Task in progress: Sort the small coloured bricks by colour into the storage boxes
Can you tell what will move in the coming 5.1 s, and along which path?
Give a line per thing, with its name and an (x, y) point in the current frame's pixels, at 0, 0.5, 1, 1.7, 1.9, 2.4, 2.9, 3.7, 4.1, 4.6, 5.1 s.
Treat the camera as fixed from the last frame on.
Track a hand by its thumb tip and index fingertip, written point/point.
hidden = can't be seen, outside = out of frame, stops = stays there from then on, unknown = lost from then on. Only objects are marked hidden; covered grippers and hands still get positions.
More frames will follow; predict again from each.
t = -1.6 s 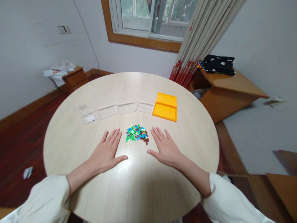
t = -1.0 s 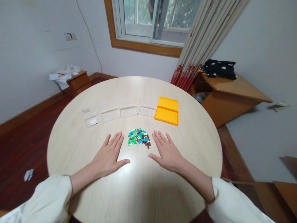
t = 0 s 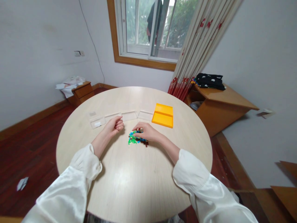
green brick piece: hidden hidden (137, 130) (134, 126) (135, 127) (135, 127) (135, 127) (134, 127) (135, 128) (136, 128) (160, 114)
left hand: (124, 116)/(117, 121) (128, 120)/(123, 125) (137, 131)/(136, 131) (134, 126)/(131, 127) (135, 127)/(131, 128) (134, 127)/(133, 126) (137, 129)/(136, 129) (135, 127)/(134, 128) (133, 124)/(132, 128) (136, 126)/(129, 134) (133, 122)/(131, 131)
right hand: (134, 135)/(132, 133) (132, 135)/(132, 135) (137, 126)/(136, 133) (137, 127)/(135, 122) (137, 128)/(133, 125) (135, 129)/(136, 129) (135, 130)/(137, 131) (135, 130)/(135, 128) (140, 126)/(135, 122) (136, 129)/(134, 129) (162, 114)/(161, 115)

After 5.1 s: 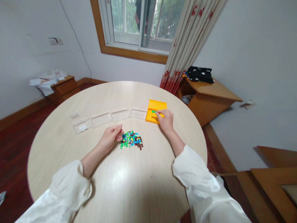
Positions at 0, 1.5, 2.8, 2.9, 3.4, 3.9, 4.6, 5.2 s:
green brick piece: (154, 112) (150, 113) (150, 118) (150, 118) (149, 118) (150, 116) stops
left hand: (124, 125)/(123, 134) (120, 123)/(120, 131) (119, 123)/(120, 132) stops
right hand: (156, 112)/(155, 113) (150, 117)/(149, 116) (157, 123)/(156, 126) (157, 122)/(153, 123) (154, 121)/(149, 120) (153, 121)/(149, 118) stops

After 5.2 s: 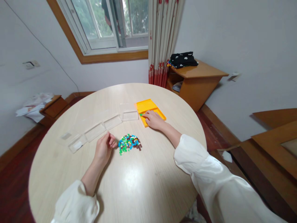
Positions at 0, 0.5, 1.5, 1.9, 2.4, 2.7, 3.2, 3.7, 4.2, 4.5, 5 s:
tiny green brick: hidden hidden hidden hidden hidden hidden (132, 138) (132, 128) (147, 113) (146, 113) (145, 115)
left hand: (110, 131)/(113, 139) (110, 131)/(113, 139) (110, 130)/(113, 139) (111, 130)/(112, 140) (110, 129)/(113, 139) (110, 129)/(112, 139) (111, 130)/(113, 139) (117, 134)/(117, 141) (120, 137)/(120, 141) stops
right hand: (146, 118)/(142, 116) (146, 118)/(142, 116) (146, 118)/(142, 116) (146, 117)/(142, 116) (135, 132)/(132, 135) (136, 138)/(131, 140) (134, 139)/(132, 141) (133, 129)/(132, 131) (147, 114)/(146, 114) (149, 114)/(145, 115) (148, 115)/(143, 113)

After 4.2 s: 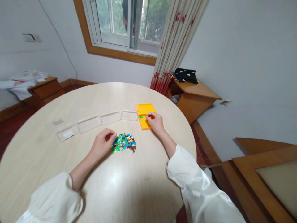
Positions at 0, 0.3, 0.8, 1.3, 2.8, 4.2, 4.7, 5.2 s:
clear plastic storage box: (129, 115) (129, 115) (129, 115) (129, 115) (129, 115) (129, 117) (129, 120) (130, 122)
clear plastic storage box: (110, 116) (110, 116) (110, 116) (110, 116) (110, 116) (109, 120) (108, 124) (109, 124)
left hand: (116, 134)/(115, 138) (117, 135)/(116, 138) (117, 135)/(117, 137) (116, 136)/(121, 134) (118, 137)/(120, 139) (111, 132)/(113, 133) (110, 133)/(112, 134) (114, 128)/(116, 128)
right hand: (146, 117)/(145, 117) (148, 118)/(144, 117) (147, 118)/(142, 115) (128, 134)/(122, 135) (127, 135)/(126, 137) (129, 129)/(128, 123) (129, 132)/(128, 128) (127, 139)/(125, 141)

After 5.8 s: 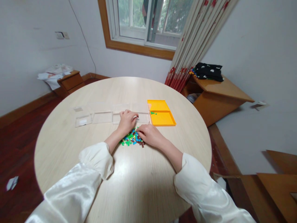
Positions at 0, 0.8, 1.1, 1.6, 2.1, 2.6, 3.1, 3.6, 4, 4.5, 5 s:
left hand: (136, 117)/(139, 116) (131, 130)/(133, 132) (132, 132)/(132, 133) (129, 130)/(129, 131) (129, 132)/(130, 133) (129, 128)/(131, 128) (130, 129)/(131, 129) (131, 128)/(134, 128) stops
right hand: (138, 132)/(137, 135) (135, 130)/(133, 132) (136, 129)/(135, 131) (137, 127)/(135, 127) (138, 127)/(136, 125) (137, 127)/(136, 127) (138, 127)/(134, 126) (138, 126)/(134, 125) (138, 127)/(134, 126) (136, 128)/(133, 128) (138, 126)/(132, 124)

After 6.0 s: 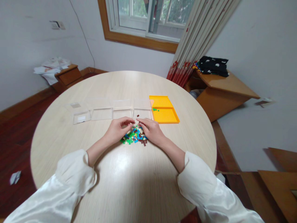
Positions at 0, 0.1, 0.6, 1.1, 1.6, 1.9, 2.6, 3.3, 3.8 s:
tiny brown brick: hidden hidden hidden hidden hidden (135, 124) (140, 120) (143, 115) (143, 115)
right hand: (140, 123)/(134, 121) (140, 123)/(134, 121) (138, 125)/(135, 124) (140, 123)/(134, 121) (136, 125)/(131, 124) (136, 126)/(132, 125) (141, 120)/(139, 121) (146, 113)/(144, 113) (139, 125)/(137, 125)

